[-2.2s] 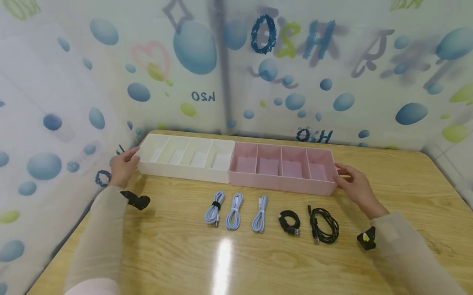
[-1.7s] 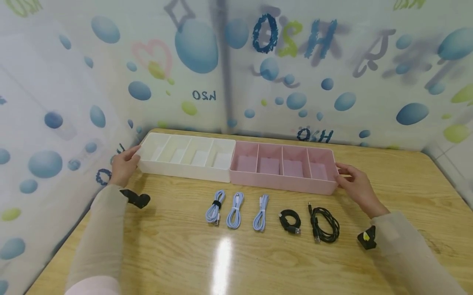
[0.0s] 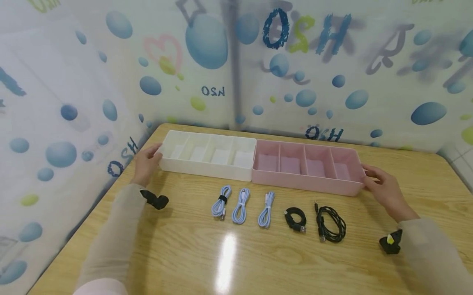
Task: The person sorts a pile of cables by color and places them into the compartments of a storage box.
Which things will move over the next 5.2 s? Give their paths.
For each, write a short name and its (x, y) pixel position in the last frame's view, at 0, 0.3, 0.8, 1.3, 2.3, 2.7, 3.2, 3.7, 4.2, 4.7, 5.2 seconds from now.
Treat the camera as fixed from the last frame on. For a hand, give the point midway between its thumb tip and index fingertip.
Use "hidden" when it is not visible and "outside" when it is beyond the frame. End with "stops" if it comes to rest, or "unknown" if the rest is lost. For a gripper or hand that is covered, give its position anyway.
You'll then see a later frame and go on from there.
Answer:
white four-compartment storage box: (208, 155) (214, 155) (223, 157) (230, 157) (240, 159) stops
pink four-compartment storage box: (307, 166) (313, 167) (325, 169) (332, 171) (345, 173) (348, 174) stops
left hand: (155, 147) (161, 148) (170, 149) (177, 150) (187, 151) stops
right hand: (359, 168) (366, 170) (378, 172) (387, 175) (403, 179) stops

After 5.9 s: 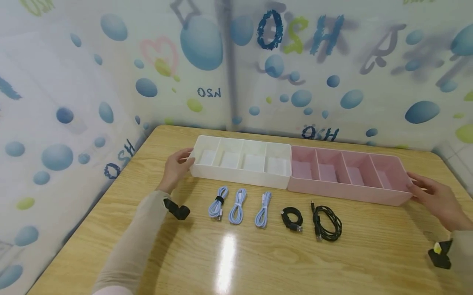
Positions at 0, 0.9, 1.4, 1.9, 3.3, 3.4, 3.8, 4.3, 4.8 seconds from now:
right hand: (405, 178) (408, 180) (400, 187) (367, 201) (337, 213) (337, 213) (333, 214) (332, 215) (330, 217)

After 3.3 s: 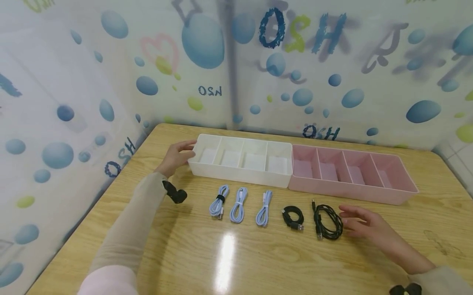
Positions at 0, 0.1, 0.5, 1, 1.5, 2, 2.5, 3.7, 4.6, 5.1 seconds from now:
right hand: (338, 212) (338, 212) (334, 213) (333, 214) (331, 216) (328, 218) (326, 218) (330, 216) (330, 218) (330, 220)

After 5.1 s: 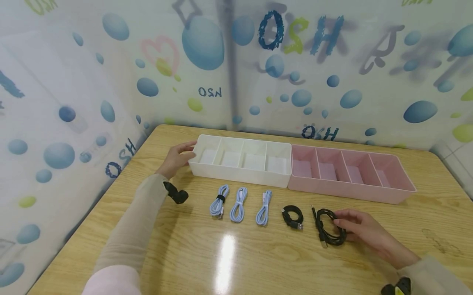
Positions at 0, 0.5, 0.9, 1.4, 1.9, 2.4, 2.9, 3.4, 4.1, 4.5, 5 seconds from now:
large loosely coiled black cable: (330, 226) (330, 226) (332, 222) (336, 210) (338, 193) (341, 179) (340, 168) (338, 162) (333, 158) (330, 160) (329, 163)
right hand: (329, 219) (332, 218) (334, 214) (341, 203) (342, 186) (344, 172) (344, 161) (341, 154) (335, 149) (330, 151) (327, 156)

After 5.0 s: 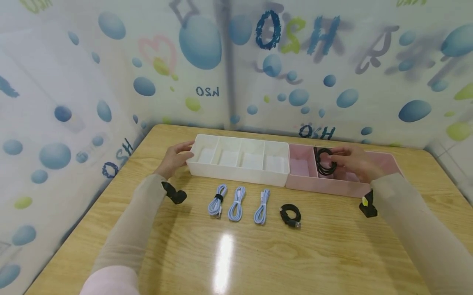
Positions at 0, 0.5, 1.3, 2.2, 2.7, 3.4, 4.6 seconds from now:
right hand: (324, 155) (323, 157) (318, 159) (319, 159) (318, 160) (320, 163) (301, 197)

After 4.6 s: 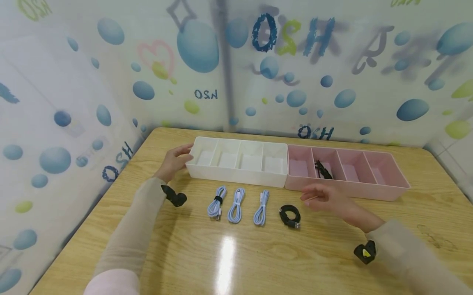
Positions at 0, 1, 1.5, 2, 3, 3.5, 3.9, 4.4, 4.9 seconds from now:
small tightly coiled black cable: (290, 216) (290, 216) (290, 216) (289, 216) (292, 217) (292, 217) (294, 216) (299, 205) (301, 188)
right hand: (300, 197) (289, 205) (287, 208) (288, 209) (289, 207) (289, 208) (292, 207) (299, 197) (301, 181)

